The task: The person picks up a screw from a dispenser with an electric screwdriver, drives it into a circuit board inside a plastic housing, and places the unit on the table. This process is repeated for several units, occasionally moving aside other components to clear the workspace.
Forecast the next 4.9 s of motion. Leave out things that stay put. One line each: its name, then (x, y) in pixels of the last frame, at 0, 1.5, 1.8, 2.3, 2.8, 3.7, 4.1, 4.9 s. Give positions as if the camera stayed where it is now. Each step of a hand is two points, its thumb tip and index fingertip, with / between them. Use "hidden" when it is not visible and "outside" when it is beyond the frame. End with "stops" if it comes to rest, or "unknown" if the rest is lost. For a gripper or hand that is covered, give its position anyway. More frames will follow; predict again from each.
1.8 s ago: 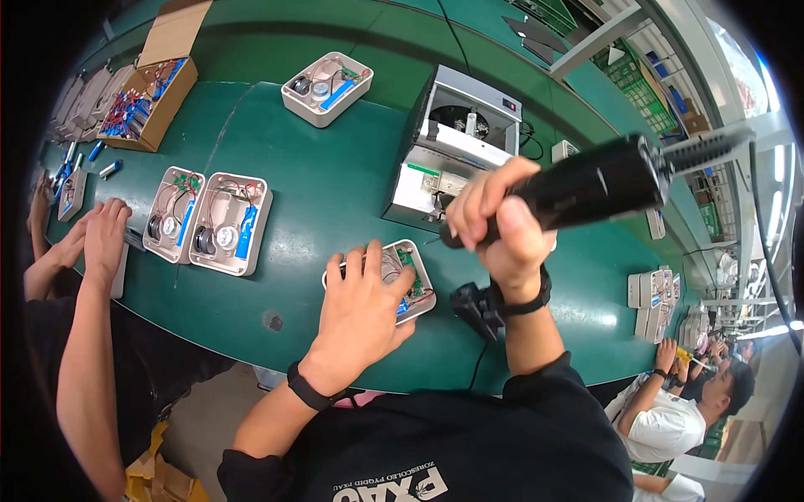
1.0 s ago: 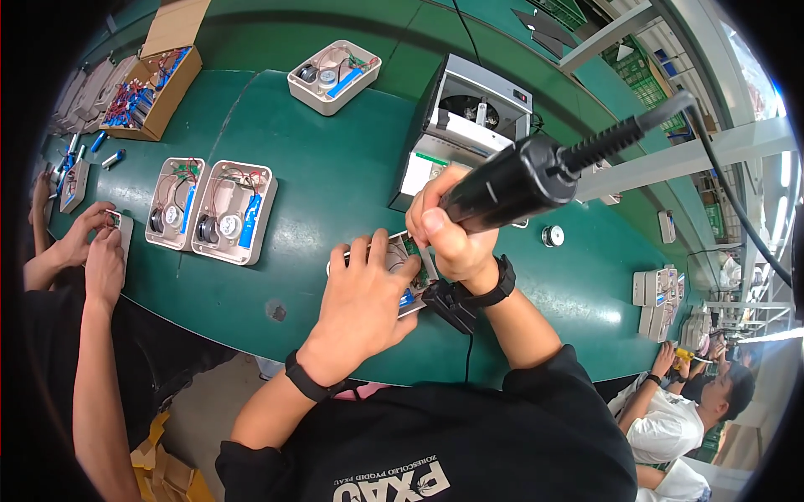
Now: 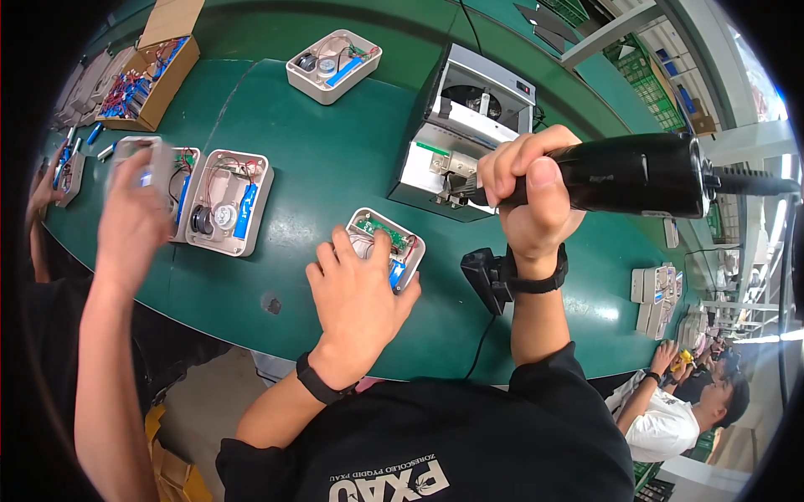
black electric screwdriver: (609, 176) (514, 205) (658, 215) (633, 170) (579, 141) (518, 203) (517, 188) (615, 164)
white plastic housing with electronics: (383, 251) (382, 256) (346, 162) (330, 68) stops
white plastic housing with electronics: (142, 178) (142, 178) (142, 178) (142, 178) (396, 272) (407, 277) (404, 291) (380, 261)
left hand: (402, 278)/(378, 238) (397, 291)/(370, 234) (371, 188)/(352, 135) (253, 156)/(209, 96) (367, 289)/(377, 207) (393, 310)/(403, 238) (383, 315)/(403, 234) (397, 289)/(337, 229)
right hand: (540, 164)/(525, 167) (432, 228)/(439, 222) (638, 216)/(588, 197) (558, 151)/(553, 155) (504, 152)/(507, 163) (435, 221)/(446, 222) (435, 215)/(445, 214) (547, 161)/(530, 166)

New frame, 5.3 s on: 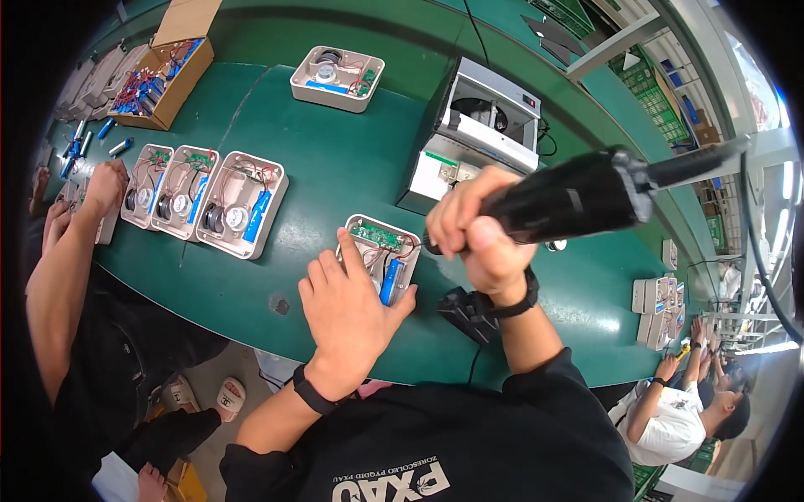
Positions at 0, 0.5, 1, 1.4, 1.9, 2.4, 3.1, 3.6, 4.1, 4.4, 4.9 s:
black electric screwdriver: (559, 201) (491, 207) (643, 198) (684, 220) (680, 212) (652, 204) (595, 166) (603, 173) (675, 222) (673, 222) (619, 173)
white plastic housing with electronics: (241, 205) (241, 205) (241, 205) (241, 205) (241, 205) (241, 205) (363, 235) (369, 282) (288, 129) (234, 101) (233, 100)
white plastic housing with electronics: (186, 191) (186, 191) (186, 191) (186, 191) (186, 191) (186, 191) (186, 191) (186, 191) (186, 191) (186, 191) (285, 209)
white plastic housing with electronics: (379, 260) (370, 262) (366, 216) (381, 221) (333, 53) (348, 42) (394, 34) stops
left hand: (399, 292)/(339, 233) (398, 295)/(340, 234) (395, 255)/(347, 186) (387, 268)/(324, 178) (323, 89)/(346, 40) (335, 82)/(328, 32) (344, 290)/(339, 181) (374, 311)/(343, 212) (301, 171)/(248, 94) (256, 115)/(205, 87) (301, 246)/(283, 164)
right hand: (468, 215)/(464, 215) (401, 229)/(416, 225) (625, 208)/(564, 191) (680, 227)/(625, 202) (661, 216)/(616, 199) (623, 209)/(584, 193) (521, 155)/(519, 166) (539, 174)/(525, 185) (671, 224)/(629, 209) (661, 222)/(620, 204) (541, 154)/(540, 162)

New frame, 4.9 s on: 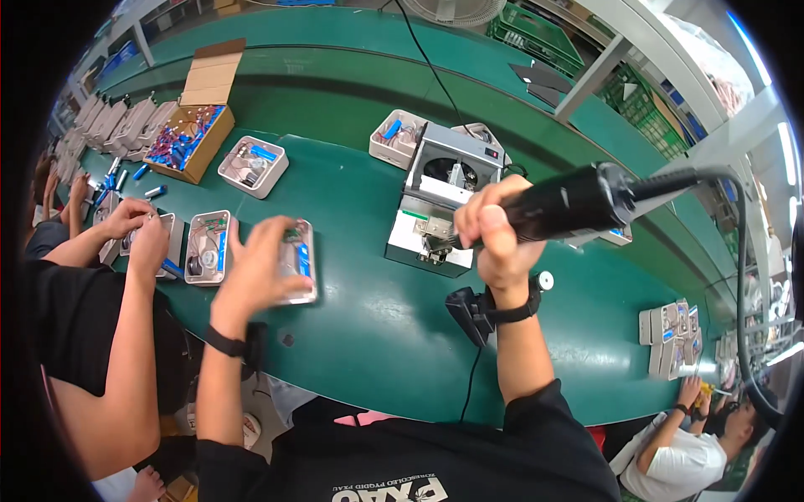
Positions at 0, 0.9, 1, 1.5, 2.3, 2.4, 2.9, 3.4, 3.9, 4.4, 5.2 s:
black electric screwdriver: (559, 207) (454, 242) (456, 241) (545, 240) (462, 227) (460, 228) (515, 238) (517, 201) (490, 260) (434, 250) (529, 198)
white plastic housing with electronics: (286, 261) (359, 318) (357, 317) (364, 311) (366, 308) (365, 308) (305, 285) (386, 150) stops
white plastic housing with electronics: (209, 247) (209, 247) (209, 247) (209, 247) (209, 247) (209, 247) (209, 247) (212, 243) (363, 321) (358, 321) (376, 333)
left hand: (307, 293)/(291, 224) (396, 343)/(376, 294) (395, 342)/(375, 293) (387, 350)/(362, 276) (392, 341)/(383, 277) (392, 340)/(384, 277) (331, 314)/(320, 251) (233, 250)/(187, 237) (359, 354)/(382, 311) (362, 355)/(384, 315) (408, 355)/(377, 311)
right hand: (476, 205)/(486, 211) (385, 266)/(400, 265) (384, 268)/(399, 267) (455, 237)/(460, 241) (391, 252)/(408, 252) (390, 251)/(406, 251) (473, 252)/(458, 251) (446, 209)/(459, 215) (397, 289)/(413, 280) (362, 276)/(385, 272) (460, 206)/(465, 218)

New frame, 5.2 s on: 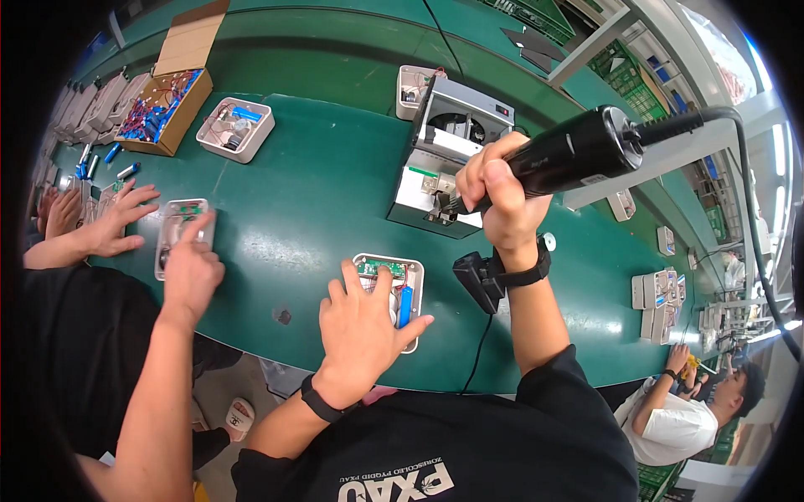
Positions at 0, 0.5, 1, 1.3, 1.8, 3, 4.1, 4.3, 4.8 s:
black electric screwdriver: (565, 154) (520, 227) (496, 232) (489, 219) (670, 193) (547, 165) (468, 201) (595, 198) (527, 206)
white plastic housing with electronics: (387, 299) (388, 297) (388, 297) (387, 295) (353, 106) (597, 163) stops
white plastic housing with electronics: (185, 236) (185, 236) (185, 236) (185, 236) (185, 236) (392, 298) (367, 295) (370, 283) (367, 274)
left hand: (417, 321)/(382, 275) (418, 319)/(383, 273) (416, 320)/(383, 271) (410, 332)/(367, 271) (367, 125)/(329, 83) (405, 325)/(395, 287) (398, 331)/(396, 285) (399, 315)/(383, 268) (406, 293)/(371, 265)
right hand: (496, 157)/(494, 171) (442, 255)/(447, 248) (413, 262)/(428, 255) (429, 253)/(436, 249) (663, 206)/(633, 155) (473, 188)/(483, 184) (400, 239)/(413, 226) (515, 200)/(499, 186) (461, 231)/(458, 220)

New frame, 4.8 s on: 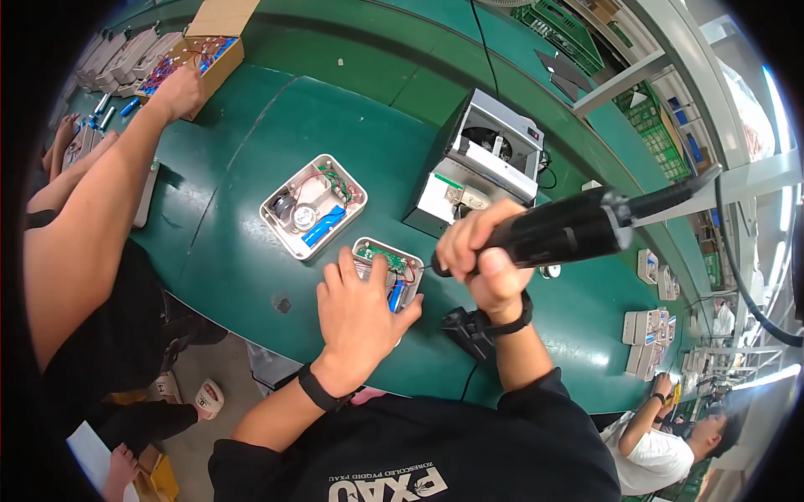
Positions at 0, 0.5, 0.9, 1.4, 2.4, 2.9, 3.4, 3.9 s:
black electric screwdriver: (553, 232) (503, 233) (491, 222) (488, 214) (674, 263) (640, 244) (630, 237) (621, 234)
white plastic housing with electronics: (313, 206) (313, 206) (313, 206) (313, 206) (313, 206) (333, 273) (340, 280) (336, 281)
white plastic housing with electronics: (384, 276) (382, 276) (386, 288) (390, 286) (430, 67) stops
left hand: (409, 299)/(378, 266) (407, 300)/(378, 265) (405, 322)/(364, 259) (398, 316)/(383, 262) (339, 121)/(347, 99) (338, 259)/(352, 238) (351, 280)/(361, 272) (340, 267)/(347, 253)
right hand: (487, 247)/(482, 235) (420, 254)/(434, 242) (412, 250)/(427, 239) (415, 246)/(424, 235) (676, 273)/(634, 245) (625, 251)/(585, 230) (601, 241)/(569, 221) (592, 234)/(564, 219)

